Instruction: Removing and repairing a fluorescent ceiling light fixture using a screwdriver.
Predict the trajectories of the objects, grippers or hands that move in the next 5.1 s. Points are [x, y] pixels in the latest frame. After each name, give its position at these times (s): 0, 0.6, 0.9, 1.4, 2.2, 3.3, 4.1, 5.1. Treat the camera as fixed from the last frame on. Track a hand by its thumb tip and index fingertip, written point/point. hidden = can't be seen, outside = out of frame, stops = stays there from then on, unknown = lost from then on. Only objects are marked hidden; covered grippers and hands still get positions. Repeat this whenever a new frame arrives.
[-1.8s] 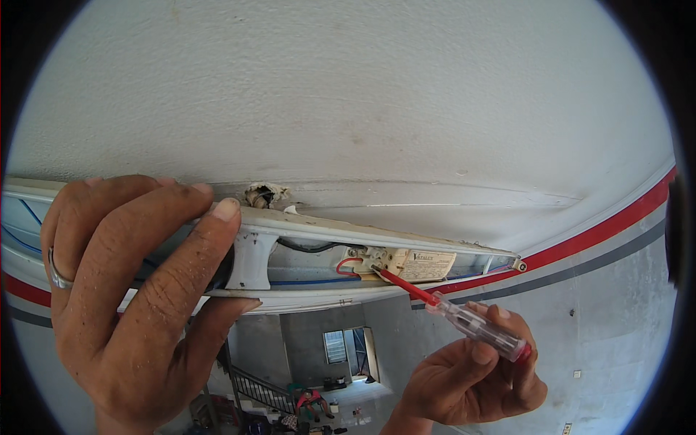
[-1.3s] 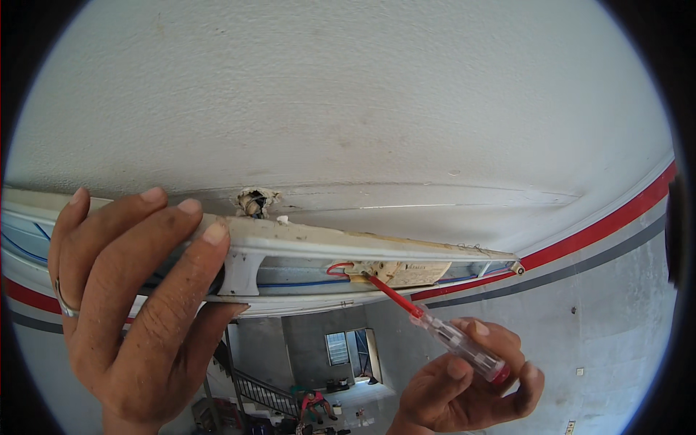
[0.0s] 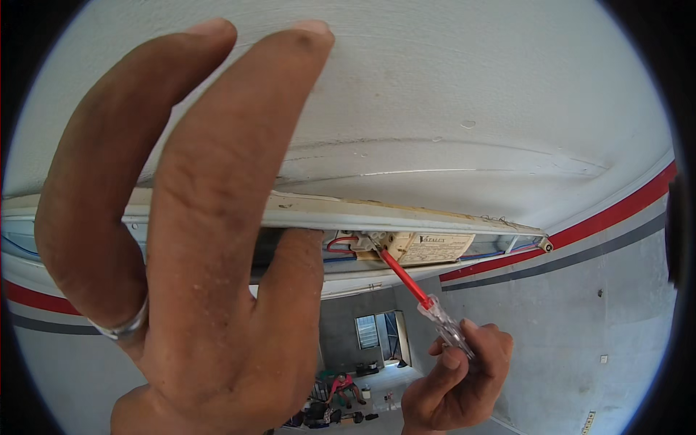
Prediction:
red tester screwdriver with clear handle: [432, 309] [448, 308] [446, 310] [438, 304] [420, 309] [441, 308] [469, 291] [474, 309]
long cream fluorescent light fixture: [270, 223] [260, 221] [235, 218] [238, 218] [222, 228] [265, 229] [323, 216] [287, 226]
left hand: [322, 251]/[316, 229] [291, 248]/[277, 251] [290, 247]/[287, 256] [276, 251]/[288, 255] [303, 328]/[317, 296] [335, 279]/[327, 238] [378, 278]/[368, 236] [352, 277]/[336, 250]
right hand: [443, 348]/[463, 324] [473, 346]/[487, 322] [469, 344]/[489, 325] [454, 343]/[486, 321] [434, 351]/[461, 323] [464, 312]/[429, 284] [485, 308]/[474, 263] [478, 327]/[469, 284]

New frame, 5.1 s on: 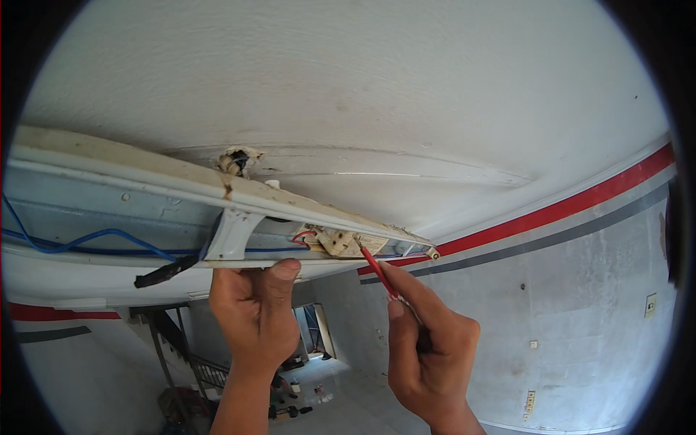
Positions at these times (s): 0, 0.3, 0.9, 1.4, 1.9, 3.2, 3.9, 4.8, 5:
red tester screwdriver with clear handle: [391, 291] [380, 289] [368, 278] [356, 244] [369, 246] [356, 245] [396, 270] [387, 268] [382, 258]
long cream fluorescent light fixture: [234, 221] [213, 216] [197, 214] [192, 214] [191, 214] [222, 217] [214, 217] [204, 215] [212, 211]
left hand: [288, 265]/[271, 242] [274, 262]/[256, 241] [267, 258]/[249, 245] [263, 258]/[250, 249] [262, 260]/[249, 255] [284, 262]/[266, 245] [277, 261]/[260, 242] [272, 262]/[254, 244] [277, 261]/[260, 242]
right hand: [396, 307]/[386, 271] [393, 306]/[386, 271] [382, 292]/[370, 260] [405, 290]/[387, 251] [404, 283]/[388, 249] [392, 289]/[385, 248] [405, 276]/[434, 246] [399, 289]/[403, 258] [405, 290]/[409, 257]

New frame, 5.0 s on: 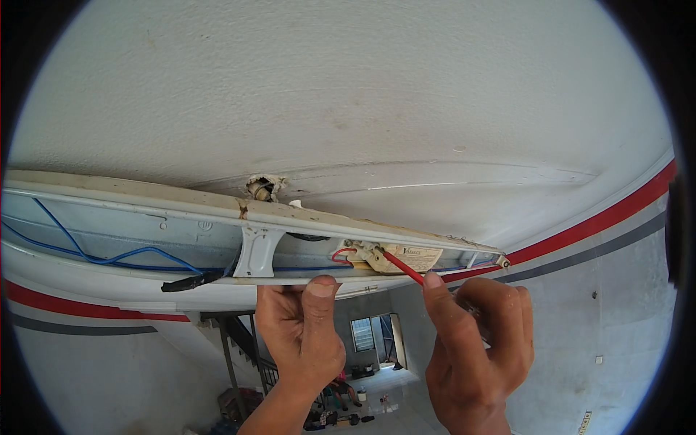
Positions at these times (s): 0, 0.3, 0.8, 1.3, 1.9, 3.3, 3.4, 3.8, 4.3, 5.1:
red tester screwdriver with clear handle: [419, 278] [442, 292] [410, 282] [434, 295] [430, 295] [418, 299] [414, 297] [425, 291] [409, 283] [429, 299]
long cream fluorescent light fixture: [254, 235] [267, 232] [260, 237] [252, 237] [250, 238] [231, 238] [234, 239] [263, 237] [266, 238] [258, 239]
left hand: [316, 280]/[305, 261] [323, 279]/[310, 258] [321, 280]/[309, 259] [318, 281]/[306, 260] [312, 279]/[302, 259] [299, 283]/[292, 268] [301, 283]/[295, 268] [320, 280]/[309, 263] [321, 280]/[309, 261] [315, 279]/[307, 263]
right hand: [443, 311]/[444, 278] [442, 314]/[451, 277] [440, 315]/[437, 281] [439, 328]/[503, 297] [448, 324]/[476, 289] [436, 322]/[449, 290] [429, 321]/[440, 288] [449, 319]/[447, 292] [437, 337]/[431, 285] [459, 334]/[524, 295]

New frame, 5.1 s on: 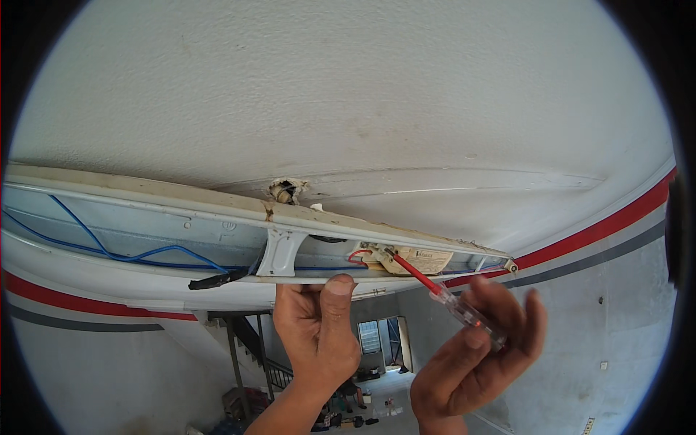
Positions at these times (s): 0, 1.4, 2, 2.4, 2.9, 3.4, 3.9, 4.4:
red tester screwdriver with clear handle: [445, 297] [436, 297] [421, 291] [436, 304] [428, 310] [427, 307] [425, 308] [419, 291]
right hand: [473, 330]/[534, 294] [451, 319]/[456, 290] [440, 326]/[438, 295] [458, 336]/[479, 307] [443, 334]/[456, 308] [433, 330]/[447, 305] [435, 325]/[447, 288] [446, 329]/[441, 302]

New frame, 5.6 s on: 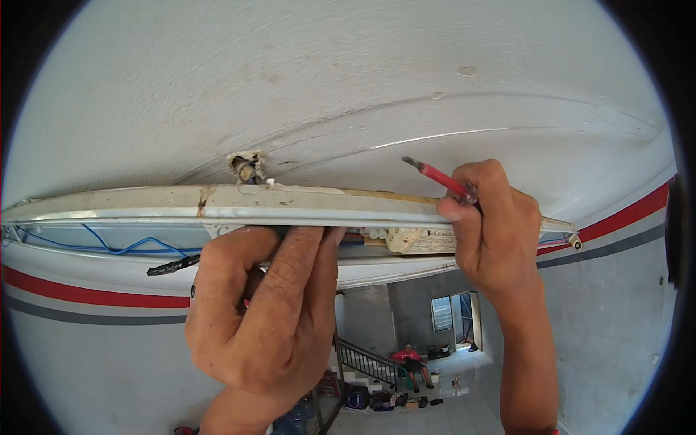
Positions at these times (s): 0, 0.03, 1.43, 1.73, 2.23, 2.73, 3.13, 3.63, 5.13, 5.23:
red tester screwdriver with clear handle: [457, 188] [458, 186] [464, 225] [468, 227] [471, 227] [463, 237] [473, 225] [470, 231] [454, 268] [445, 267]
long cream fluorescent light fixture: [217, 217] [219, 215] [291, 239] [299, 240] [308, 237] [295, 256] [293, 245] [271, 251] [283, 261] [273, 264]
thin blue wire: [141, 254] [141, 254] [141, 254] [142, 273] [123, 270] [132, 307] [139, 293] [140, 304] [126, 318] [115, 332]
left hand: [315, 241]/[311, 225] [317, 241]/[314, 225] [223, 286]/[200, 257] [231, 292]/[214, 275] [208, 279]/[194, 268] [221, 328]/[212, 330] [222, 326]/[214, 326] [214, 345]/[199, 348] [231, 355]/[220, 364] [231, 401]/[216, 409]
right hand: [429, 203]/[458, 184] [430, 200]/[457, 182] [431, 232]/[462, 215] [437, 230]/[466, 212] [442, 233]/[470, 213] [429, 245]/[462, 223] [437, 236]/[474, 212] [430, 244]/[468, 216] [414, 278]/[453, 244] [415, 276]/[454, 240]

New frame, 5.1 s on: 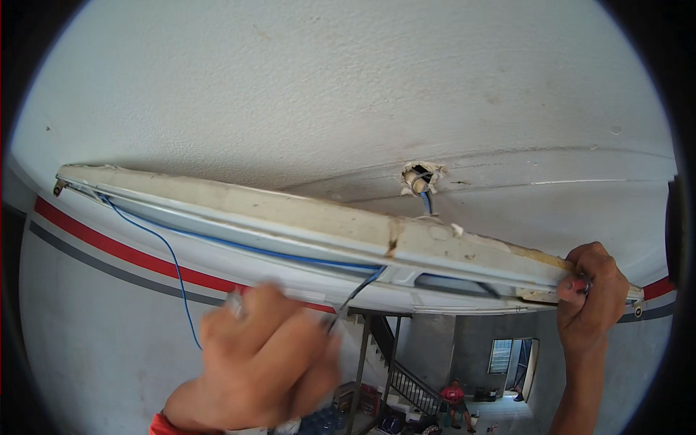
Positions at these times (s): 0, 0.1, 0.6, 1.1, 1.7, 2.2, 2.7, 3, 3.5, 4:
red tester screwdriver with clear handle: [577, 285] [571, 282] [562, 302] [599, 354] [507, 390] [543, 402] [516, 412] [489, 412] [483, 409] [504, 396]
long cream fluorescent light fixture: [394, 256] [382, 258] [373, 277] [360, 279] [339, 286] [361, 280] [369, 277] stops
thin blue wire: [179, 277] [159, 293] [273, 331] stops
left hand: [308, 356]/[291, 365] [288, 410]/[264, 416] [201, 335]/[239, 296] [154, 233]/[210, 210] [170, 249]/[204, 222] [168, 238]/[207, 212] [170, 234]/[215, 213] [180, 231]/[231, 212] [189, 234]/[240, 216] [187, 239]/[238, 212]
right hand: [541, 291]/[575, 259] [545, 289]/[578, 254] [528, 312]/[564, 277] [571, 370]/[591, 330] [488, 429]/[515, 404] outside/[544, 402] outside outside outside outside/[563, 433]

